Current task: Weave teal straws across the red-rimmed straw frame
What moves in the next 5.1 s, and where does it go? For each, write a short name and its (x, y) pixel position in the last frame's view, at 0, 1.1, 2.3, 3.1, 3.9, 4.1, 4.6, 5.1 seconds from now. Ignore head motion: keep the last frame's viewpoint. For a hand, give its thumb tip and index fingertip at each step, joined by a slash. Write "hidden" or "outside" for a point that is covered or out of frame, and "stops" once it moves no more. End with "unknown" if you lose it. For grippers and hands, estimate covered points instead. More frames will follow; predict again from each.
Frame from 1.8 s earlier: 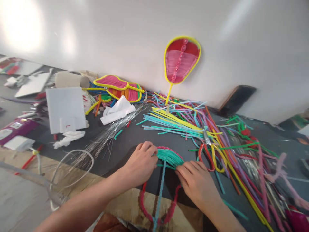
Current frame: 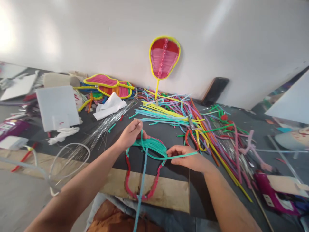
red-rimmed fan frame with teal weave: (144, 168) (145, 167) (144, 164) (152, 165) (153, 166) (152, 168) (153, 164) (153, 164)
teal pipe-cleaner straw: (162, 158) (172, 160) (157, 146) (160, 150) (175, 160) (162, 151) (161, 149) (163, 146)
left hand: (143, 123)/(142, 128) (141, 129)/(142, 131) (151, 138)/(149, 141) (153, 145)/(158, 147) (154, 144)/(155, 145) (154, 140)/(152, 141) (154, 140)/(153, 143) (154, 146)/(159, 145)
right hand: (171, 161)/(167, 155) (139, 154)/(140, 156) (158, 146)/(157, 142) (156, 149)/(154, 148) (186, 163)/(183, 161) (171, 147)/(170, 145) (167, 149)/(169, 152) (168, 148)/(167, 148)

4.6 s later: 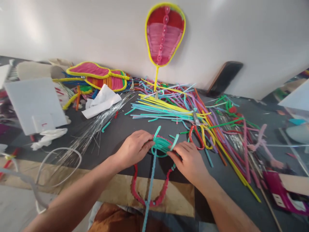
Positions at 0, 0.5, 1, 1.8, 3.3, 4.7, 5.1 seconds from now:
teal pipe-cleaner straw: (162, 151) (164, 147) (162, 150) (158, 146) stops
left hand: (154, 142)/(153, 144) (154, 148)/(159, 146) (153, 145)/(154, 147) (149, 144)/(153, 147) (153, 145)/(151, 148) (152, 146)/(152, 147) (152, 143)/(155, 142)
right hand: (169, 151)/(171, 153) (170, 149)/(168, 149) (167, 152)/(167, 152) (159, 147)/(162, 149) (161, 147)/(162, 149) (161, 148)/(160, 149) (160, 146)/(158, 145)

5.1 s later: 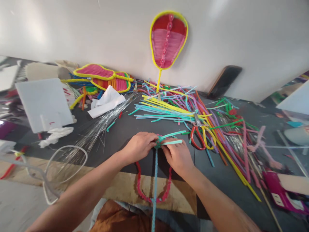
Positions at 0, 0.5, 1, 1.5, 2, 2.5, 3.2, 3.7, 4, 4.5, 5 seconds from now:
red-rimmed fan frame with teal weave: (156, 169) (156, 168) (157, 168) (158, 163) stops
left hand: (155, 142)/(158, 142) (159, 144)/(161, 142) (157, 141)/(156, 146) (151, 137)/(153, 139) (154, 137)/(154, 140) (156, 140)/(157, 139) (156, 138)/(156, 140) (156, 139)/(155, 139) (156, 138)/(156, 139) (148, 135)/(149, 135) (156, 144)/(164, 143)
right hand: (163, 145)/(161, 145) (161, 143)/(161, 146) (168, 141)/(165, 141) (174, 139)/(171, 141) (160, 146)/(160, 145) (162, 144)/(160, 144) (180, 140)/(175, 132) (163, 145)/(157, 141) (164, 146)/(158, 144) (164, 146)/(158, 145) (164, 147)/(159, 148)

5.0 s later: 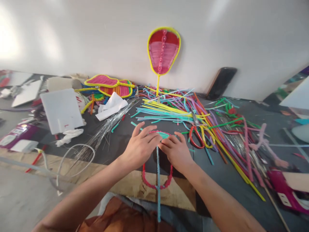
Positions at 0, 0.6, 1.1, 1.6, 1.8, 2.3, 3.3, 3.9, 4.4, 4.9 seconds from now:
teal pipe-cleaner straw: (160, 140) (158, 140) (158, 140) (160, 141) (161, 140) (160, 140) (156, 141) (154, 142) (158, 140) (161, 140)
left hand: (154, 142)/(162, 141) (154, 139)/(155, 143) (153, 139)/(155, 141) (149, 140)/(159, 143) (147, 141)/(159, 142) (146, 142)/(159, 142) (142, 140)/(142, 143) (135, 140)/(133, 146) (161, 163)/(159, 140) (159, 163)/(159, 141)
right hand: (163, 146)/(158, 146) (162, 142)/(163, 145) (166, 143)/(162, 143) (172, 145)/(166, 145) (175, 143)/(172, 144) (176, 141)/(175, 140) (160, 150)/(155, 142) (159, 149)/(155, 143) (160, 148)/(157, 144) (177, 140)/(177, 137)

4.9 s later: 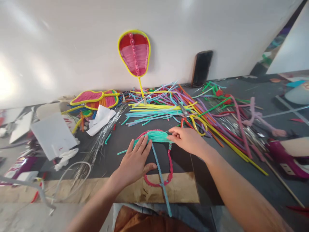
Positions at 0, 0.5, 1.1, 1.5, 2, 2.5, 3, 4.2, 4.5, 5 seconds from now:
red-rimmed fan frame with teal weave: (156, 157) (153, 159) (155, 162) (154, 163) (154, 166) (156, 173) (155, 138) (159, 151) (158, 151) (157, 153)
teal pipe-cleaner straw: (154, 141) (152, 143) (146, 149) (145, 150) (145, 154) (148, 161) (161, 127) (165, 138) (165, 139) (167, 141)
left hand: (155, 164)/(153, 143) (151, 138)/(148, 124) (149, 149)/(151, 138) (149, 149)/(150, 140) (151, 152)/(154, 140) (155, 159)/(161, 141) (134, 122)/(138, 121) (147, 128)/(147, 133) stops
right hand: (169, 137)/(169, 134) (167, 145)/(162, 134) (169, 142)/(163, 136) (166, 142)/(164, 141) (164, 147)/(163, 146) (167, 139)/(163, 143) (174, 125)/(176, 124) (170, 131)/(169, 129) (167, 141)/(166, 126) (169, 140)/(165, 127)

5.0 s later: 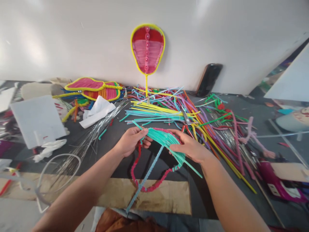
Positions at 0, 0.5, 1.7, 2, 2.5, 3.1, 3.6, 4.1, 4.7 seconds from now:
red-rimmed fan frame with teal weave: (156, 158) (157, 161) (157, 158) (157, 159) (157, 164) (154, 166) (153, 164) (154, 164) (152, 162)
teal pipe-cleaner straw: (168, 147) (168, 150) (166, 147) (166, 149) (169, 155) (164, 154) (163, 153) (163, 154) (161, 152)
left hand: (150, 129)/(149, 136) (152, 131)/(150, 137) (151, 130)/(149, 135) (151, 130)/(149, 135) (154, 135)/(152, 139) (155, 136)/(151, 142) (154, 134)/(151, 139) (155, 134)/(150, 138) (152, 133)/(148, 137)
right hand: (171, 146)/(166, 131) (166, 150)/(162, 137) (167, 143)/(165, 135) (168, 138)/(164, 136) (167, 143)/(166, 138) (165, 144)/(164, 145) (165, 156)/(163, 154) (164, 156)/(163, 157) (165, 144)/(162, 150)

